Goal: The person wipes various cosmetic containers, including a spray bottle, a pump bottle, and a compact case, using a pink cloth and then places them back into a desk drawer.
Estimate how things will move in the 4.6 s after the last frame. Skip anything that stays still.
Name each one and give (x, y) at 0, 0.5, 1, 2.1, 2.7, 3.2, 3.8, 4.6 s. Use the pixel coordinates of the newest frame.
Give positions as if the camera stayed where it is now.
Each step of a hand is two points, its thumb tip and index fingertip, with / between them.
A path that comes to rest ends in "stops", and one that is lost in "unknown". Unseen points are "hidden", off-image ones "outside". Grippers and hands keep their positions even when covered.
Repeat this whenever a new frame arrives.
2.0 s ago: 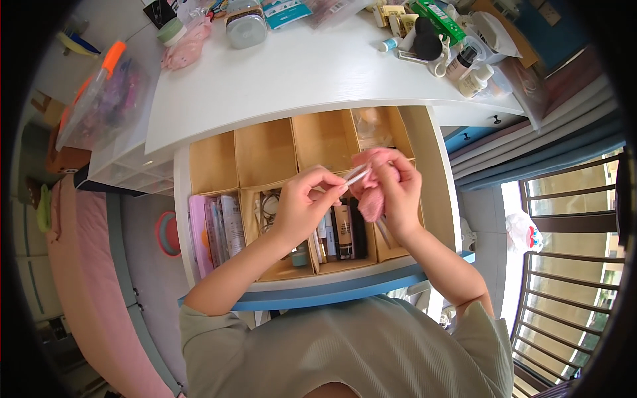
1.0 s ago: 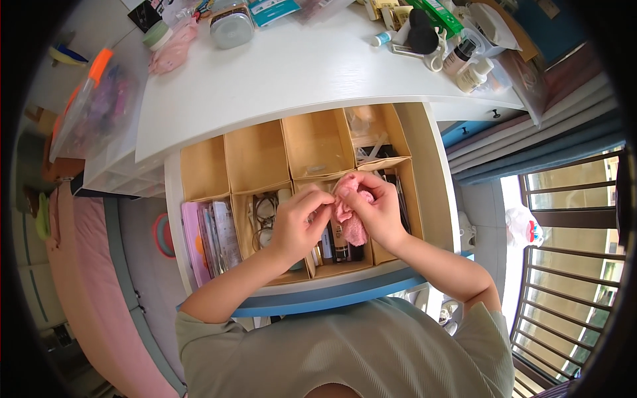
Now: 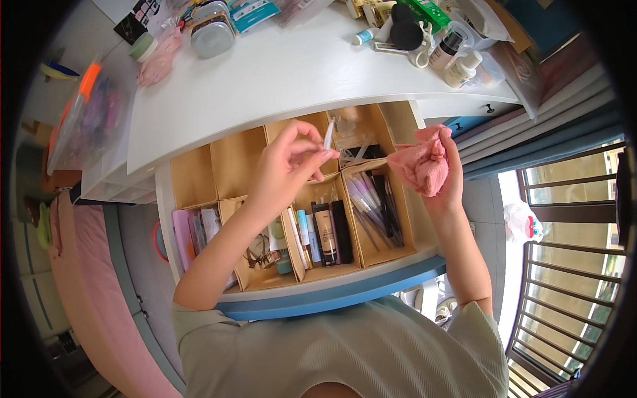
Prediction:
pink cloth: (421, 163) (405, 176) (417, 168) (388, 128) (339, 180) (300, 164) (302, 175) (314, 189)
small teal bottle with white cap: (363, 38) (363, 38) (363, 38) (345, 58) (304, 170) (267, 151) (274, 168) (274, 169)
left hand: (326, 151)/(315, 144) (356, 136)/(353, 130) (363, 95)/(359, 93) (346, 71)/(332, 67) (301, 176)/(318, 163) (273, 168)/(260, 144) (280, 181)/(267, 163) (289, 184)/(282, 159)
right hand: (444, 131)/(421, 142) (426, 142)/(403, 149) (435, 130)/(412, 138) (406, 94)/(380, 89) (318, 164)/(303, 149) (288, 122)/(268, 125) (292, 132)/(271, 141) (308, 131)/(275, 134)

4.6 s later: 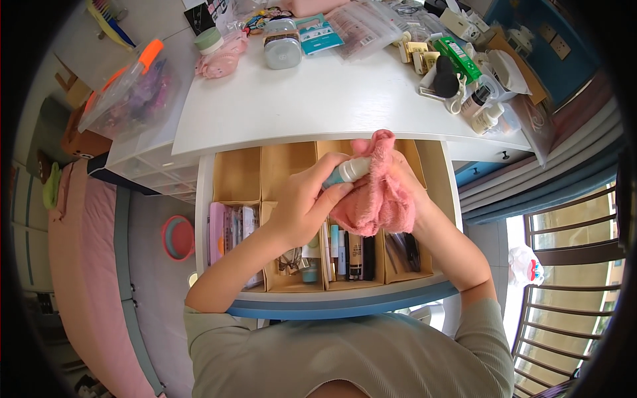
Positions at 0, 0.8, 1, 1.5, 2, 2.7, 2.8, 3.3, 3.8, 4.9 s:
pink cloth: (376, 194) (366, 192) (370, 168) (344, 161) (347, 175) (363, 188) (365, 187) (343, 164) (351, 160) (363, 180)
small teal bottle with white cap: (344, 173) (337, 186) (335, 154) (329, 156) (331, 159) (335, 165) (330, 159) (323, 157) (322, 152) (349, 171)
left hand: (351, 189)/(349, 167) (326, 165)/(338, 200) (329, 155)/(350, 155) (344, 185)/(361, 167) (318, 144)/(353, 162) (335, 162)/(341, 157) (330, 161)/(334, 155) (328, 154)/(337, 148) (320, 149)/(327, 139) (353, 179)/(340, 193)
right hand: (380, 147)/(351, 144) (351, 175)/(334, 150) (375, 136)/(359, 119) (340, 177)/(340, 139) (344, 182)/(335, 151) (351, 163)/(341, 147) (352, 159)/(339, 145) (347, 171)/(343, 153) (348, 173)/(344, 142) (364, 151)/(347, 151)

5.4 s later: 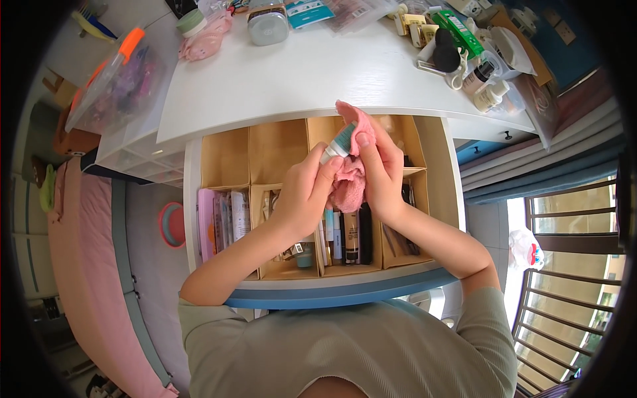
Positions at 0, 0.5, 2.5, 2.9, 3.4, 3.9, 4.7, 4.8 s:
pink cloth: (350, 171) (366, 154) (488, 144) (484, 129) (482, 139) (487, 161) (404, 168) (403, 166)
small teal bottle with white cap: (339, 144) (334, 132) hidden hidden (388, 147) stops
white bottle with blue label: (490, 96) (490, 96) (490, 96) (489, 97) (484, 98) (466, 153) (372, 145) (371, 147)
left hand: (336, 157)/(338, 162) (329, 144)/(333, 155) (460, 127)/(465, 108) (480, 111)/(478, 89) (485, 111)/(475, 93) (472, 147)/(464, 151) (377, 165)/(371, 129) (376, 164)/(368, 132)
right hand: (359, 135)/(348, 105) (368, 119)/(361, 120) (507, 126)/(492, 123) (502, 115)/(489, 110) (502, 122)/(487, 118) (489, 139)/(479, 120) (415, 110)/(384, 113) (415, 108)/(386, 107)

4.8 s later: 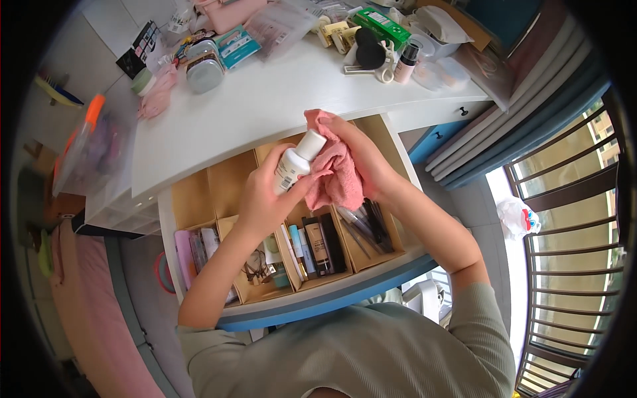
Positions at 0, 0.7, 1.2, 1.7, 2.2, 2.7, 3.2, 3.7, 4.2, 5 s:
pink cloth: (335, 172) (318, 187) (332, 198) (322, 189) (324, 179) (298, 184) (298, 197) (290, 207) (312, 185) (300, 210)
white bottle with blue label: (297, 163) (294, 190) (293, 184) (300, 183) (294, 183) (292, 195) (298, 171) (288, 175) (294, 180) (281, 179)
left hand: (311, 177)/(297, 150) (312, 201)/(305, 176) (310, 201)/(299, 164) (312, 195)/(293, 169) (281, 174)/(306, 169) (270, 171)/(321, 187) (273, 171)/(311, 175) (262, 160)/(298, 170) (280, 169)/(288, 162) (281, 176)/(303, 176)
right hand: (331, 115)/(309, 123) (311, 161)/(311, 164) (319, 156)/(292, 153) (308, 167)/(302, 156) (315, 156)/(308, 138) (302, 203)/(289, 182) (305, 212)/(289, 200) (300, 220)/(283, 204) (309, 186)/(297, 160) (300, 210)/(288, 197)

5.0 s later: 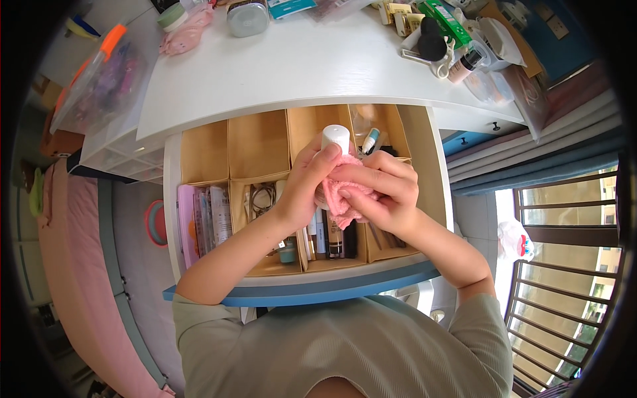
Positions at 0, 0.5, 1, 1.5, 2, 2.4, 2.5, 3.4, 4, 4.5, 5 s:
pink cloth: (343, 189) (358, 185) (350, 186) (335, 176) (354, 190) (343, 185) (342, 193) (339, 198) (344, 196) (376, 185) (370, 187)
white bottle with blue label: (334, 149) (328, 165) (326, 167) (321, 172) (327, 165) (321, 165) (326, 167) (328, 174) (326, 173) (332, 175) (320, 156)
left hand: (332, 146)/(351, 152) (317, 122)/(340, 130) (300, 113)/(352, 123) (311, 120)/(334, 131) (296, 110)/(332, 120) (298, 114)/(321, 129) (302, 117)/(322, 132) (307, 127)/(329, 143) (305, 122)/(329, 138) (307, 120)/(332, 137) (299, 113)/(318, 118)
right hand: (342, 189)/(335, 172) (354, 161)/(342, 147) (349, 167)/(335, 138) (340, 189)/(325, 173) (351, 174)/(338, 146) (335, 202)/(328, 187) (337, 206)/(325, 205) (334, 227)/(327, 212) (339, 216)/(328, 213) (382, 153)/(374, 166) (348, 166)/(352, 162)

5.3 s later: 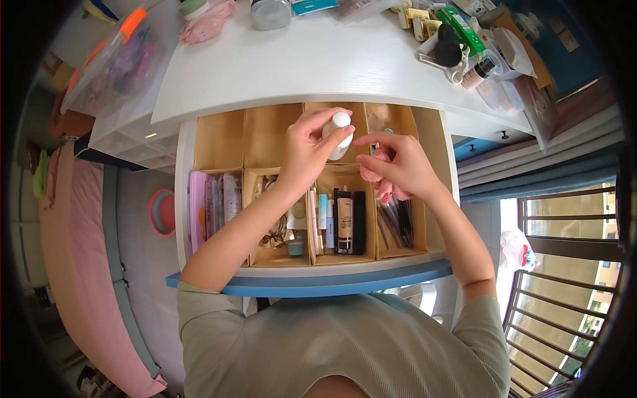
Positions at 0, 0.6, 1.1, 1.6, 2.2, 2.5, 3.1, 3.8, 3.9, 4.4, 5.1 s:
pink cloth: (382, 176) (396, 183) (395, 177) (407, 136) (419, 147) (448, 146) (482, 125) (479, 118) (483, 120) (496, 124) (456, 150)
white bottle with blue label: (338, 137) (356, 147) (355, 152) hidden hidden hidden hidden hidden hidden (358, 151) (358, 151)
pink spray bottle with black collar: (477, 74) (477, 74) (477, 74) (477, 74) (477, 74) (477, 74) (477, 74) (477, 71) (479, 72) (470, 129) (417, 185)
left hand: (348, 127)/(348, 114) (356, 147)/(355, 133) (356, 154)/(358, 139) (399, 153)/(395, 133) (406, 137)/(409, 121) (432, 133)/(435, 118) (452, 96)/(454, 80) (476, 83)/(469, 67) (478, 84)/(470, 68) (473, 142)/(469, 126) (429, 150)/(437, 163)
right hand: (364, 160)/(363, 151) (380, 159)/(373, 148) (378, 152)/(372, 148) (423, 105)/(408, 104) (428, 142)/(420, 135) (457, 143)/(447, 129) (487, 114)/(480, 112) (483, 109)/(482, 110) (488, 110)/(487, 111) (506, 113)/(492, 104) (442, 157)/(456, 134)

